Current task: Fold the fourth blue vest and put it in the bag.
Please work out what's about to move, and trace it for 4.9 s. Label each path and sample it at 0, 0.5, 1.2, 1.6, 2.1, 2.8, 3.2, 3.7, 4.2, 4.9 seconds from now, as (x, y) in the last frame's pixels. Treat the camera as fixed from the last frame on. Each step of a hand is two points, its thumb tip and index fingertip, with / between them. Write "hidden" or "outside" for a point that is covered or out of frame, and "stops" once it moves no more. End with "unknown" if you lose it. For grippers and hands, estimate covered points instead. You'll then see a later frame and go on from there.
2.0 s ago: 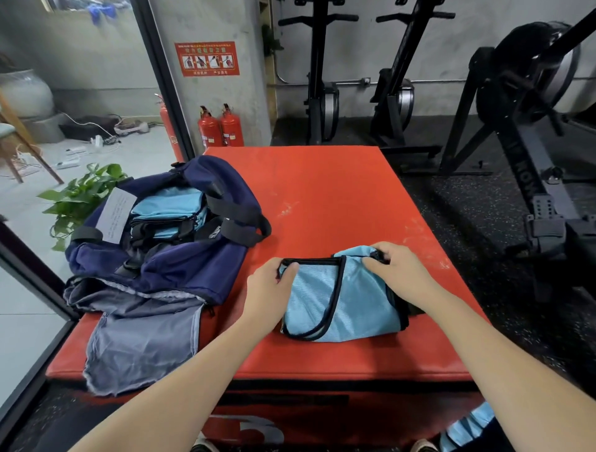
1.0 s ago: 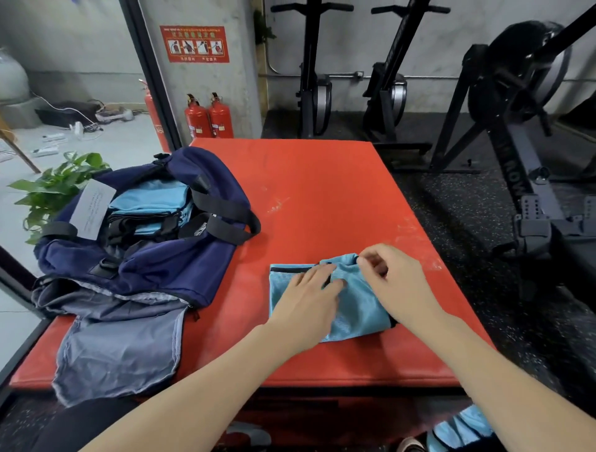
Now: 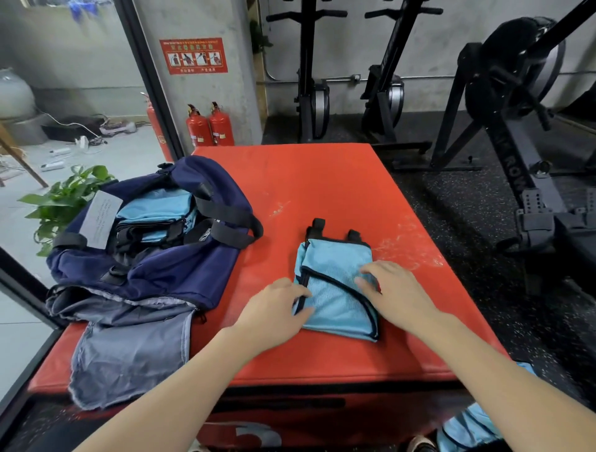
light blue vest with black trim: (335, 284) (335, 280) (333, 279) (335, 276) (343, 306) (339, 306) (334, 297) (334, 294) (319, 322) (222, 261)
left hand: (311, 306)/(311, 292) (311, 323)/(314, 317) (296, 322)/(301, 321) (310, 314)/(309, 311) (323, 294)/(320, 298) (321, 288)/(331, 289) (326, 301)/(311, 321) (314, 287)/(314, 278) (303, 296)/(311, 288) (185, 273)/(190, 241)
right hand: (358, 281)/(361, 277) (332, 331)/(335, 320) (338, 333)/(340, 327) (340, 328)/(347, 321) (370, 300)/(371, 299) (348, 277)/(354, 277) (346, 286)/(362, 276) (343, 301)/(335, 287) (321, 303)/(310, 292) (254, 252)/(238, 255)

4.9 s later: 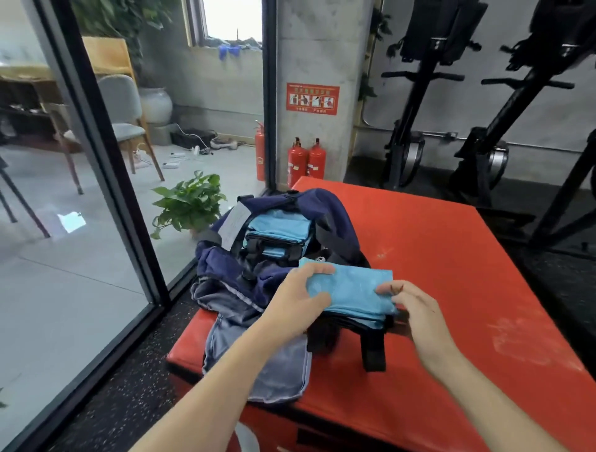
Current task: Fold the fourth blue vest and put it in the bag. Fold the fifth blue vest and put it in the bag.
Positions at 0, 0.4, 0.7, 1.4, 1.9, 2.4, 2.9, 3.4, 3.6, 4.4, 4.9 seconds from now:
light blue vest with black trim: (350, 295) (285, 232) (281, 211) (280, 223) stops
navy duffel bag: (272, 266) (272, 266) (272, 266) (274, 272) (270, 256) (280, 251) (271, 224) (276, 268) (286, 276) (272, 262) (272, 262)
left hand: (326, 299)/(336, 271) (266, 230)/(264, 219) (264, 207)/(262, 200) (254, 249)/(245, 268) (247, 213)/(221, 232) (252, 186)/(220, 199) (257, 111)/(231, 137) (255, 212)/(229, 227) (291, 230)/(267, 241) outside outside
right hand: (389, 297)/(376, 297) (307, 243)/(308, 234) (300, 218)/(300, 212) (248, 252)/(250, 271) (272, 221)/(305, 234) (310, 195)/(348, 208) (293, 111)/(334, 134) (333, 220)/(344, 228) (388, 259)/(397, 260) outside outside

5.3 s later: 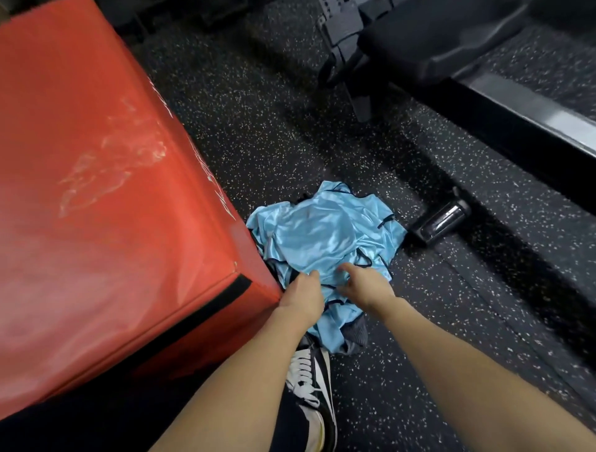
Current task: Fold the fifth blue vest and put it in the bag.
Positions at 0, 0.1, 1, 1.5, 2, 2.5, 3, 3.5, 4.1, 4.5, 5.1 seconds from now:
light blue vest with black trim: (324, 240) (323, 242) (361, 238) outside hidden (11, 245) (24, 230) (50, 224) outside outside (4, 240)
left hand: (314, 291)/(314, 284) (315, 290)/(314, 282) (335, 167)/(332, 153) unknown
right hand: (339, 287)/(338, 275) (340, 282)/(338, 281) (380, 81)/(381, 84) unknown

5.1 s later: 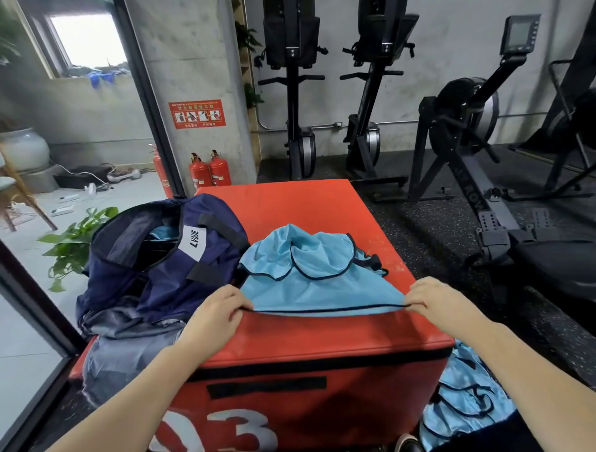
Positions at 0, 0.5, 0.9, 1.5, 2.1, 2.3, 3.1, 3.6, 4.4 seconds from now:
light blue vest with black trim: (315, 274) (309, 285) (308, 288) (303, 285) (318, 286) (319, 289) (315, 290) (311, 286) (313, 275)
left hand: (237, 311)/(252, 309) (262, 306)/(268, 300) (272, 281)/(281, 273) (260, 253)/(263, 251) (247, 297)/(247, 295) (244, 326)/(247, 323) (251, 338)/(258, 337) (266, 337)/(252, 344) (256, 302)/(259, 303)
right hand: (408, 309)/(404, 310) (345, 288)/(336, 286) (293, 271)/(292, 263) (321, 250)/(318, 253) (391, 286)/(397, 291) (403, 308)/(412, 309) (382, 335)/(380, 329) (380, 314)/(380, 313) (388, 301)/(381, 296)

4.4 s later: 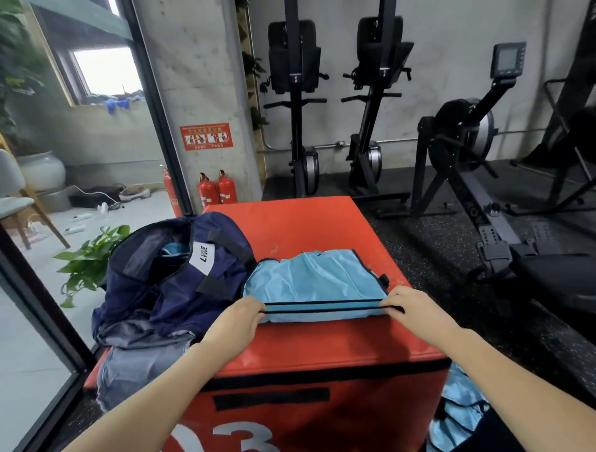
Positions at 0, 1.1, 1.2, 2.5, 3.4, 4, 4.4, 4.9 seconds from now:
light blue vest with black trim: (315, 286) (322, 148) (315, 158) (314, 220) (313, 125) (327, 310) (344, 327) (339, 321)
left hand: (261, 312)/(264, 313) outside outside (248, 143)/(244, 146) (214, 78)/(223, 81) (237, 327)/(240, 333) (256, 304)/(261, 305) (269, 280)/(273, 269)
right hand: (387, 311)/(380, 307) outside outside (384, 142)/(385, 140) (407, 61)/(406, 57) (439, 320)/(434, 318) (451, 288)/(441, 290) (394, 270)/(393, 266)

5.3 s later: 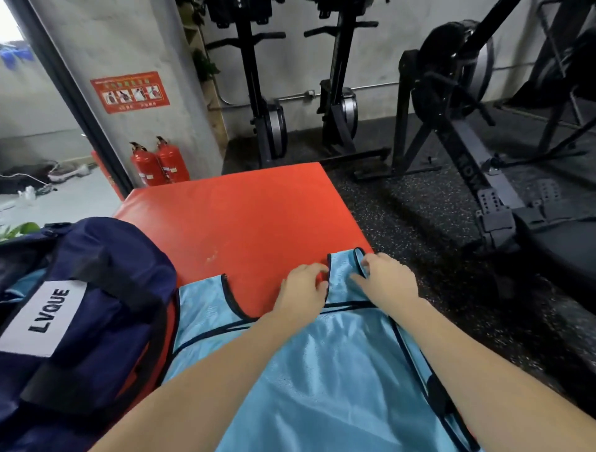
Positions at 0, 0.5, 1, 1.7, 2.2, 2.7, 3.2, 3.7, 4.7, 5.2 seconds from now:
light blue vest with black trim: (321, 368) (328, 362) (319, 374) (318, 385) (302, 388) (300, 385) (299, 364) (294, 349) (279, 363) (279, 363)
left hand: (322, 283)/(328, 271) (328, 255)/(335, 251) (364, 285)/(360, 273) (354, 290)/(350, 271) (218, 347)/(216, 308) (191, 322)/(180, 332) (183, 314)/(174, 321) (199, 302)/(198, 290) outside (230, 451)/(190, 398)
right hand: (351, 272)/(364, 266) (360, 260)/(365, 257) (370, 291)/(378, 274) (409, 315)/(401, 298) (355, 316)/(358, 293) (374, 283)/(370, 282) (369, 274)/(366, 276) (334, 274)/(344, 257) (371, 395)/(372, 349) (417, 411)/(399, 392)

